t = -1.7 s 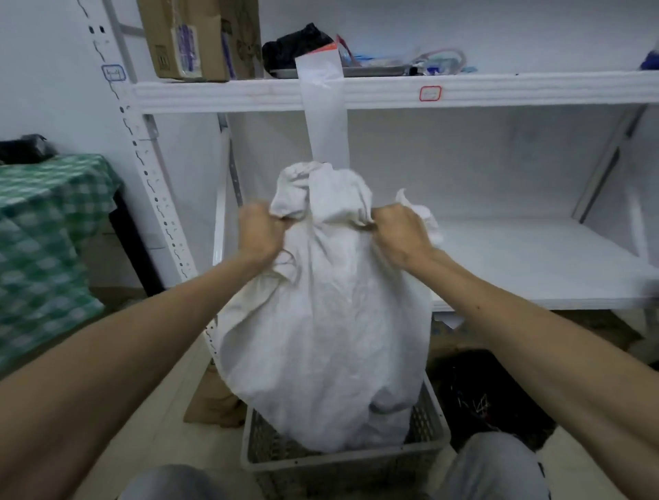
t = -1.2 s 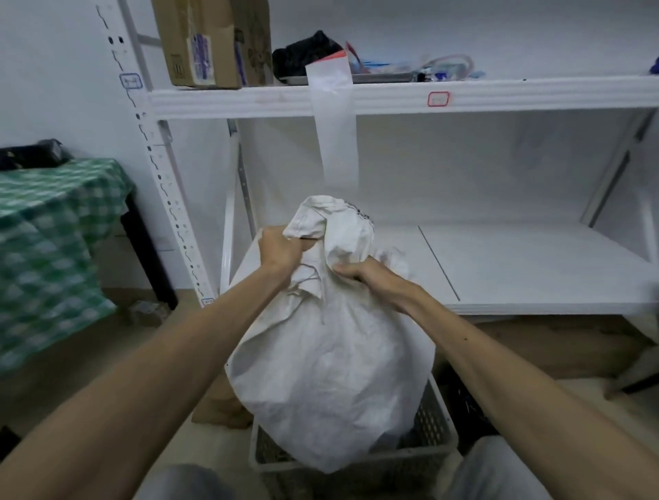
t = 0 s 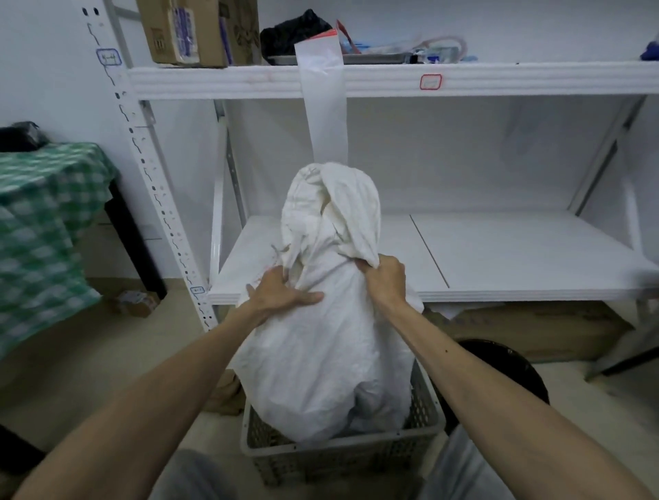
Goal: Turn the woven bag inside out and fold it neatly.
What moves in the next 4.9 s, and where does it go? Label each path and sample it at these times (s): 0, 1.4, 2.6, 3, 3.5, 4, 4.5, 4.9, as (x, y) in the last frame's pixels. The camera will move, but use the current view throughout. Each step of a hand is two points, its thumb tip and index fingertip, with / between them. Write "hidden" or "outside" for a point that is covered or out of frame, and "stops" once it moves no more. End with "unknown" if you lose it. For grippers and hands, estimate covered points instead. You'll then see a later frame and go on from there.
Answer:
white woven bag with red print: (329, 320) (333, 314) (322, 284) (319, 264) (323, 268) (323, 284) (332, 277) (317, 280)
left hand: (326, 287)/(297, 275) (300, 286)/(293, 292) (276, 224)/(269, 241) (283, 184)/(281, 187) (286, 190)/(281, 200) (309, 204)/(311, 199) (288, 214)/(288, 223) (307, 197)/(305, 208)
right hand: (360, 256)/(361, 272) (350, 238)/(355, 243) (359, 202)/(372, 211) (375, 174)/(382, 186) (373, 158)/(378, 173) (341, 219)/(359, 208) (347, 169)/(356, 168) (366, 205)/(378, 204)

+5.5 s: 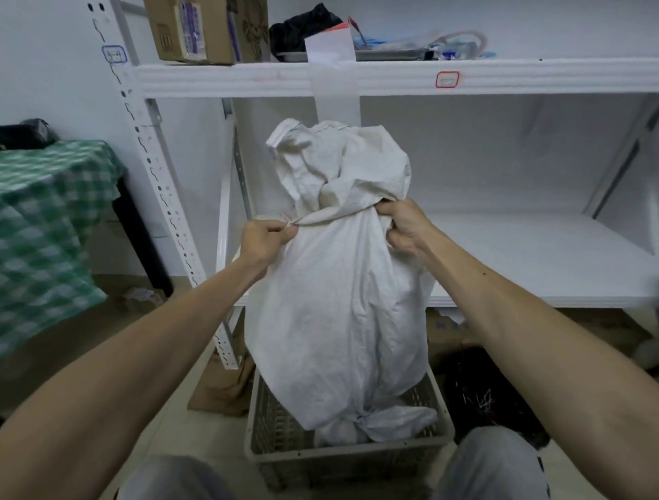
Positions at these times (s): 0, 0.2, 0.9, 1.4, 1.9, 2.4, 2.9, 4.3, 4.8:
white woven bag with red print: (338, 287) (337, 286) (328, 307) (346, 291) (344, 288) (330, 286) (338, 283) (347, 261) (327, 266)
left hand: (296, 229)/(296, 228) (319, 220)/(318, 216) (310, 242)/(303, 242) (295, 246)/(274, 219) (303, 209)/(294, 217) (312, 200)/(303, 209) (298, 224)/(260, 213) (301, 176)/(299, 184) (320, 175)/(320, 148)
right hand: (366, 215)/(361, 200) (381, 194)/(375, 187) (343, 252)/(373, 232) (388, 218)/(389, 217) (370, 205)/(367, 194) (324, 246)/(394, 206) (385, 196)/(377, 201) (406, 173)/(397, 169) (361, 136)/(348, 137)

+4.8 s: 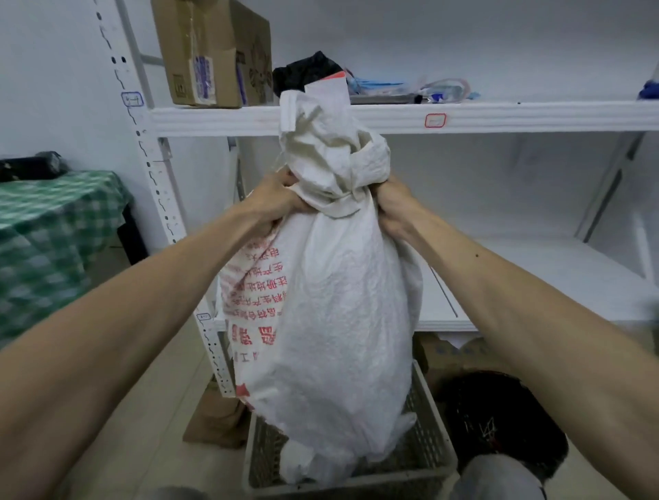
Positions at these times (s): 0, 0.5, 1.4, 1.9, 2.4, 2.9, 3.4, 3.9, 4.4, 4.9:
white woven bag with red print: (327, 294) (319, 307) (339, 300) (342, 302) (339, 314) (340, 322) (327, 317) (335, 323) (345, 316) (337, 317)
left hand: (321, 209)/(320, 184) (290, 186)/(292, 193) (294, 228)/(279, 189) (308, 214)/(310, 211) (320, 219)/(314, 221) (309, 202)/(311, 192) (330, 201)/(328, 184) (302, 264)/(299, 261) (333, 227)/(328, 221) (262, 264)/(274, 278)
right hand: (358, 174)/(347, 174) (340, 214)/(351, 192) (373, 224)/(373, 236) (353, 217)/(349, 224) (338, 215)/(311, 215) (318, 227)/(329, 225) (322, 236)/(332, 255) (349, 225)/(343, 233) (341, 229)/(349, 228) (360, 227)/(360, 227)

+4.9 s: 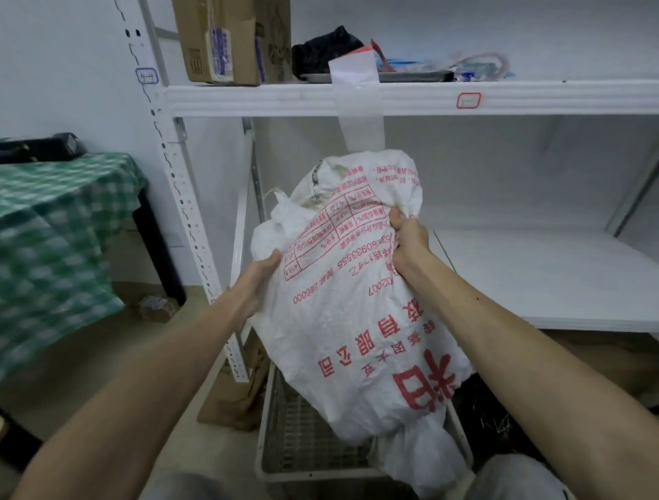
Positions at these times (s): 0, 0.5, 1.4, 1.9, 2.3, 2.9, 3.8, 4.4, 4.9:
white woven bag with red print: (355, 309) (352, 291) (354, 280) (356, 277) (361, 275) (355, 301) (354, 300) (352, 292) (344, 279)
left hand: (279, 252)/(291, 266) (264, 214)/(261, 219) (281, 168)/(283, 178) (278, 150)/(282, 157) (273, 141)/(280, 157) (344, 190)/(339, 186) (348, 212)/(337, 197) (351, 217)/(319, 212) (330, 173)/(316, 190)
right hand: (382, 215)/(382, 215) (393, 172)/(405, 183) (419, 166)/(416, 174) (425, 148)/(422, 153) (427, 130)/(422, 132) (339, 220)/(345, 206) (329, 230)/(361, 181) (387, 189)/(389, 187) (389, 173)/(377, 166)

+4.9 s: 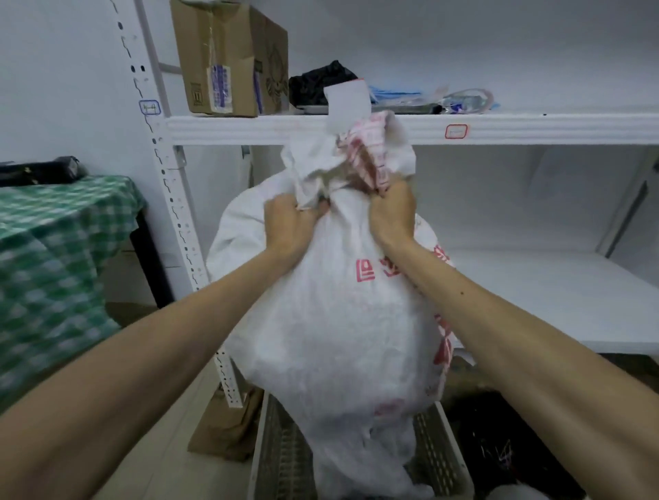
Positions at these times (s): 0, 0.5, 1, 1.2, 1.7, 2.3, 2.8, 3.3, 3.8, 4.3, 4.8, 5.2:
white woven bag with red print: (338, 304) (349, 319) (346, 299) (346, 319) (341, 310) (339, 315) (338, 325) (351, 323) (352, 299) (354, 316) (348, 336) (343, 303)
left hand: (324, 201)/(310, 217) (326, 195)/(318, 199) (318, 186)/(312, 192) (329, 192)/(320, 196) (329, 175)/(325, 179) (318, 193)/(314, 198) (337, 225)/(340, 209) (345, 262)/(331, 253) (345, 232)/(317, 208) (306, 250)/(303, 256) (331, 261)/(331, 261) (337, 287)/(291, 242)
right hand: (381, 201)/(369, 194) (390, 206)/(375, 197) (385, 189)/(374, 185) (381, 201)/(366, 196) (377, 202)/(364, 199) (383, 201)/(366, 200) (324, 245)/(342, 219) (348, 216)/(366, 198) (369, 224)/(375, 206) (371, 243)/(376, 233) (321, 286)/(321, 278) (357, 221)/(361, 216)

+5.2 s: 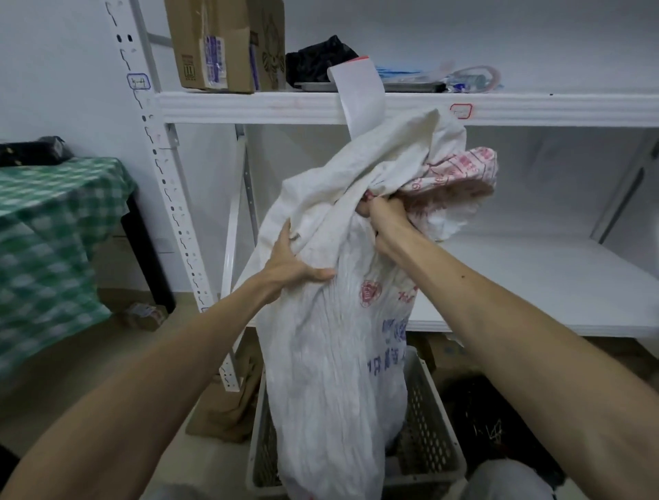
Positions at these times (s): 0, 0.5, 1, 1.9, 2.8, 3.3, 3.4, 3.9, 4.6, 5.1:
white woven bag with red print: (343, 287) (353, 318) (346, 311) (346, 315) (336, 286) (344, 291) (351, 295) (357, 321) (378, 321) (377, 313)
left hand: (336, 270)/(290, 225) (334, 256)/(331, 258) (350, 261)/(308, 222) (322, 230)/(296, 217) (307, 181)/(304, 197) (347, 257)/(335, 233) (343, 257)/(341, 242) (374, 274)/(352, 258) (355, 300)/(346, 298) (352, 311)/(339, 288)
right hand: (357, 204)/(361, 199) (334, 265)/(340, 262) (366, 213)/(363, 213) (363, 223)/(373, 227) (366, 184)/(377, 182) (356, 192)/(376, 187) (345, 228)/(376, 210) (398, 271)/(401, 266) (372, 267)/(393, 256) (396, 261)/(397, 252)

